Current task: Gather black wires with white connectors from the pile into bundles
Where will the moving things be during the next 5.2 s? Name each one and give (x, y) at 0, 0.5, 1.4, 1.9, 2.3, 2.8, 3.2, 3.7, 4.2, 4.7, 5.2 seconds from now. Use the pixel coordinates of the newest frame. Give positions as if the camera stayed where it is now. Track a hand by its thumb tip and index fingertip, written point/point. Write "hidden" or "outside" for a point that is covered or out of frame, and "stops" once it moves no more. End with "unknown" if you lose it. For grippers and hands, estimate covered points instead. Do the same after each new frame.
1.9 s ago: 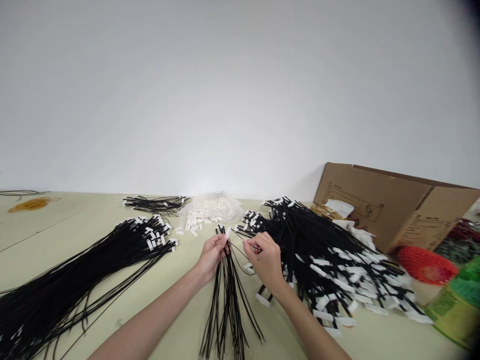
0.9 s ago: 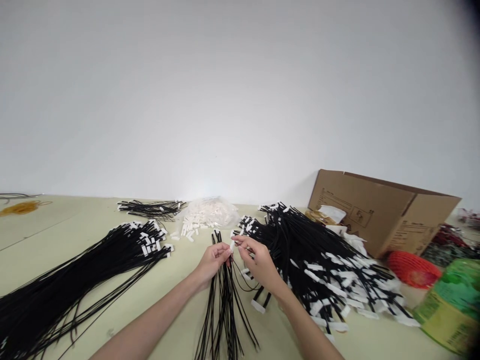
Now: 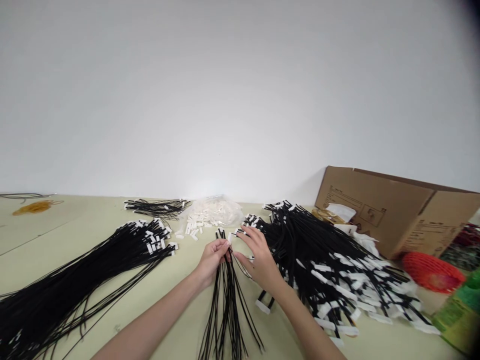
black wire bundle with white connector: (228, 252) (227, 252) (231, 257) (231, 257) (230, 255) (233, 259) (234, 263) (234, 260) stops
left hand: (232, 242)/(231, 247) (230, 243)/(230, 246) (236, 249)/(237, 250) (236, 249)/(234, 252) (233, 243)/(233, 247) (237, 249)/(235, 252) stops
right hand: (238, 252)/(236, 235) (248, 245)/(238, 242) (240, 257)/(231, 252) (239, 259)/(229, 254) (247, 242)/(240, 241) (301, 219)/(299, 215) (308, 219)/(308, 211) (254, 243)/(250, 244) stops

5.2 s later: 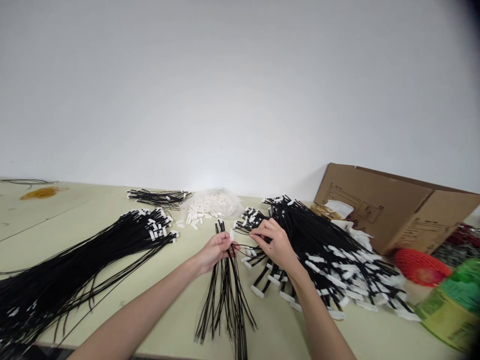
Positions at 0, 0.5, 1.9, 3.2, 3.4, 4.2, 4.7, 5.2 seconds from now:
black wire bundle with white connector: (231, 246) (231, 246) (240, 258) (221, 245) (223, 245) (232, 249) stops
left hand: (235, 239)/(232, 243) (235, 241)/(233, 244) (244, 252)/(243, 254) (225, 234)/(224, 236) (227, 233)/(225, 236) (236, 241)/(232, 242) (237, 242)/(234, 244) (239, 244)/(236, 247)
right hand: (253, 234)/(250, 236) (254, 234)/(250, 236) (246, 240)/(245, 247) (296, 217)/(290, 214) unknown

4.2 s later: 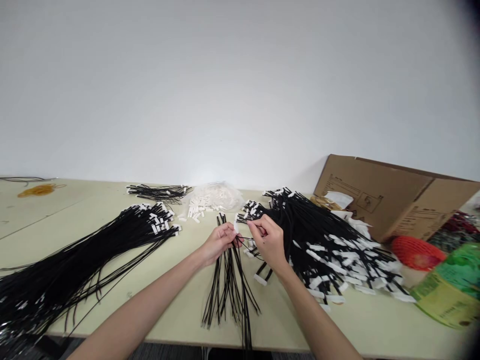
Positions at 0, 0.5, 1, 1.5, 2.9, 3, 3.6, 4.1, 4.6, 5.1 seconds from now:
left hand: (239, 233)/(235, 234) (240, 233)/(237, 235) (242, 236)/(239, 238) (243, 236)/(239, 239) (231, 227)/(227, 225) (232, 229)/(229, 227) (232, 229)/(229, 228) (232, 228)/(229, 227) (233, 228)/(230, 229) (237, 231)/(235, 232)
right hand: (252, 222)/(252, 230) (252, 223)/(251, 231) (249, 226)/(249, 230) (248, 227)/(249, 235) (237, 238)/(228, 236) (236, 239)/(229, 236) (238, 238)/(229, 236) (237, 238)/(230, 237) (244, 228)/(239, 227) (300, 205)/(297, 197)

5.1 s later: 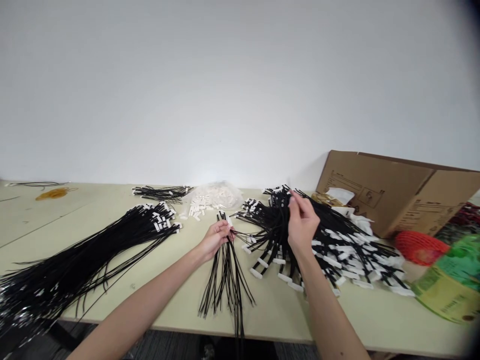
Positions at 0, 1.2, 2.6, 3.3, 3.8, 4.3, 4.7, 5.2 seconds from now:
left hand: (233, 226)/(231, 228) (237, 232)/(236, 232) (239, 231)/(238, 234) stops
right hand: (292, 199)/(289, 191) (248, 222)/(247, 228) (251, 224)/(252, 232) (250, 224)/(252, 231) (252, 223)/(254, 230) (250, 223)/(249, 228) stops

